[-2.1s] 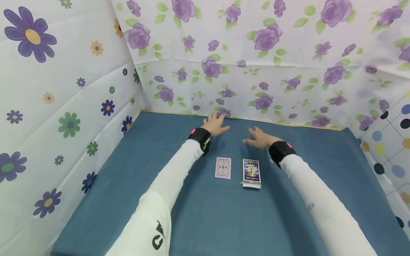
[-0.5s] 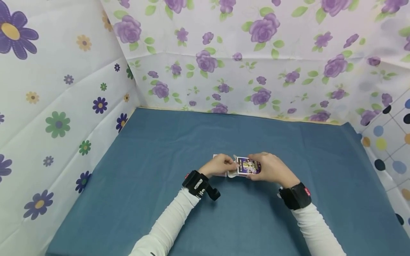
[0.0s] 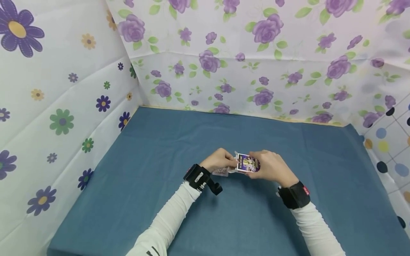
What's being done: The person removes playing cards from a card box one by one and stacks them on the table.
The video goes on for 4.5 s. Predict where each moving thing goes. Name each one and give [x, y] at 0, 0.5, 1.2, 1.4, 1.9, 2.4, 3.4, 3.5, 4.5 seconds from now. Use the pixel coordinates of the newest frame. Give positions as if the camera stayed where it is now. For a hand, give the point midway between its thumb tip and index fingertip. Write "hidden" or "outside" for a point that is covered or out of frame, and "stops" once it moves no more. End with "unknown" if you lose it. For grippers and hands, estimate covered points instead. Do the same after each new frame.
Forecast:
purple card box: [247, 164] [253, 163] [255, 164] [255, 164] [254, 164] [253, 163] [251, 160] [251, 159] [258, 161]
red-backed playing card: hidden [233, 158] [218, 163] [219, 163] [220, 165] stops
left hand: [233, 165] [223, 155] [211, 152] [213, 153] [214, 154] [229, 153] [235, 161] [236, 160] [222, 149]
right hand: [244, 163] [249, 163] [252, 165] [252, 165] [252, 165] [250, 164] [247, 160] [247, 160] [253, 161]

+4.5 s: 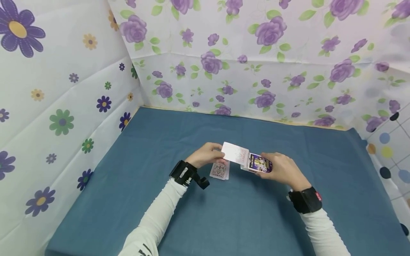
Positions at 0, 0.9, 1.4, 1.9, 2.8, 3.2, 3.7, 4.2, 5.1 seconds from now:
purple card box: [259, 164] [259, 166] [258, 166] [256, 166] [253, 167] [257, 167] [256, 167] [255, 168] [253, 169]
red-backed playing card: [235, 154] [220, 167] [220, 167] [221, 173] [221, 173] [221, 173] [221, 173] hidden hidden
red-backed playing card: hidden hidden hidden hidden hidden [237, 161] [223, 153] [218, 167] [219, 171]
left hand: [223, 152] [215, 155] [215, 154] [241, 165] [236, 168] [226, 160] [213, 145] [215, 155] [237, 167]

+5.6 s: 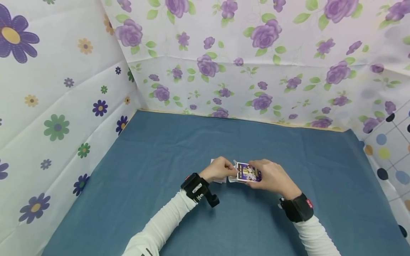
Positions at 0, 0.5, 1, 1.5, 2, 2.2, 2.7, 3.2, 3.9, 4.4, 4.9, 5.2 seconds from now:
red-backed playing card: hidden [233, 172] [217, 160] [212, 170] [217, 170] [215, 164] [215, 164] [215, 164] [215, 164] [215, 164] [215, 164] hidden
red-backed playing card: hidden hidden hidden hidden hidden hidden hidden hidden hidden [232, 170] [218, 160] [216, 168]
left hand: [234, 173] [229, 172] [210, 157] [207, 159] [211, 158] [210, 158] [235, 170] [234, 175] [232, 177] [226, 167] [209, 154] [207, 157]

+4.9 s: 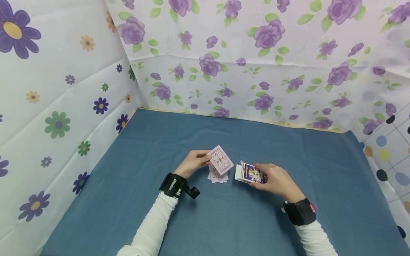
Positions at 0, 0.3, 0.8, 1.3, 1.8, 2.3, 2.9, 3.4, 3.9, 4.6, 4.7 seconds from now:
red-backed playing card: [220, 160] [217, 168] [218, 169] [217, 161] [217, 161] [217, 161] [217, 161] [217, 161] [217, 161] hidden hidden
red-backed playing card: hidden hidden hidden hidden hidden hidden hidden [238, 167] [230, 164] [217, 168] [216, 167]
left hand: [210, 154] [208, 157] [209, 158] [237, 169] [238, 172] [237, 175] [237, 175] [233, 169] [219, 158] [210, 157] [210, 156]

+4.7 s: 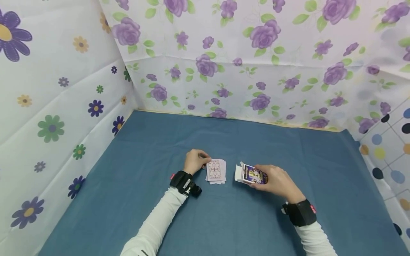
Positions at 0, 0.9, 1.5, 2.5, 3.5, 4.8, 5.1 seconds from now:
red-backed playing card: hidden hidden hidden [231, 169] [216, 171] [226, 169] [226, 169]
left hand: [208, 157] [233, 172] [230, 177] [222, 170] [205, 156] [227, 167] [231, 176]

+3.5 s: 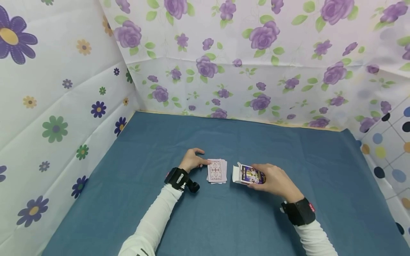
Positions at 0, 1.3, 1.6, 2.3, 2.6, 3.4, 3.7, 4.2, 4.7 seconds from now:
red-backed playing card: [215, 170] [224, 166] stops
red-backed playing card: hidden hidden hidden hidden hidden [240, 173] [239, 173] [237, 172] [229, 169]
left hand: [206, 156] [227, 166] [231, 176] [234, 180] [235, 181] [233, 179] [230, 178] [225, 174] [213, 164]

